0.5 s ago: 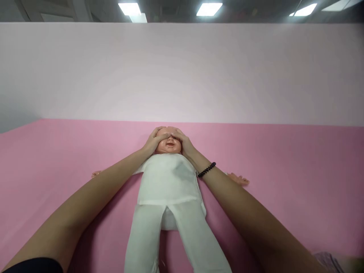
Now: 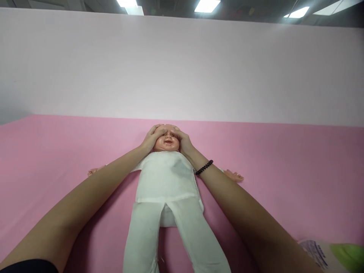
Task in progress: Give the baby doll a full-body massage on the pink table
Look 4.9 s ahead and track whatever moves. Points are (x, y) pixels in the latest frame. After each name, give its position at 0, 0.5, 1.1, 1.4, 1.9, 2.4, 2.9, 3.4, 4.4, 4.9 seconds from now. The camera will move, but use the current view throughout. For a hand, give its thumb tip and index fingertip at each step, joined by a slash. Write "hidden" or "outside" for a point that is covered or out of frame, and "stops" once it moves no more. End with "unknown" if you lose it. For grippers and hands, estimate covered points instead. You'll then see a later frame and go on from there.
left hand: (166, 129)/(164, 127) (165, 129)/(164, 127) (167, 130)/(164, 127) (164, 129)/(164, 127) (165, 131)/(164, 127) (165, 131)/(164, 127) (165, 132)/(164, 127) (163, 147)/(165, 126) (167, 146)/(164, 124) (167, 147)/(164, 124)
right hand: (171, 131)/(169, 127) (170, 131)/(169, 127) (170, 131)/(169, 128) (172, 130)/(169, 127) (172, 129)/(169, 128) (172, 130)/(169, 127) (171, 131)/(169, 126) (174, 149)/(172, 123) (170, 148)/(175, 122) (170, 148)/(175, 122)

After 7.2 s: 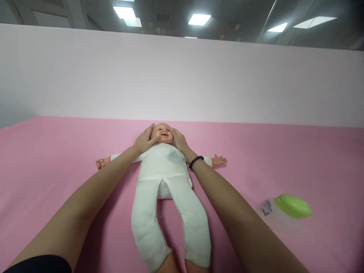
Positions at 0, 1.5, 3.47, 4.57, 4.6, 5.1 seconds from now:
baby doll in white onesie: (163, 171) (162, 181) (162, 175) (162, 187) stops
left hand: (159, 136)/(154, 124) (222, 160)/(240, 178) (155, 166)/(153, 166) (163, 174)/(162, 159) (164, 174)/(164, 158) (157, 170)/(157, 172)
right hand: (171, 128)/(166, 130) (288, 158)/(257, 158) (166, 167)/(173, 161) (164, 173)/(165, 160) (163, 173)/(162, 158) (165, 170)/(170, 166)

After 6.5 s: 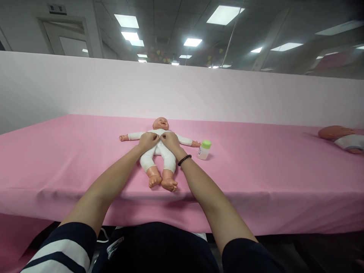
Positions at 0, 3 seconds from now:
left hand: (158, 136)/(157, 142) (142, 130)/(137, 126)

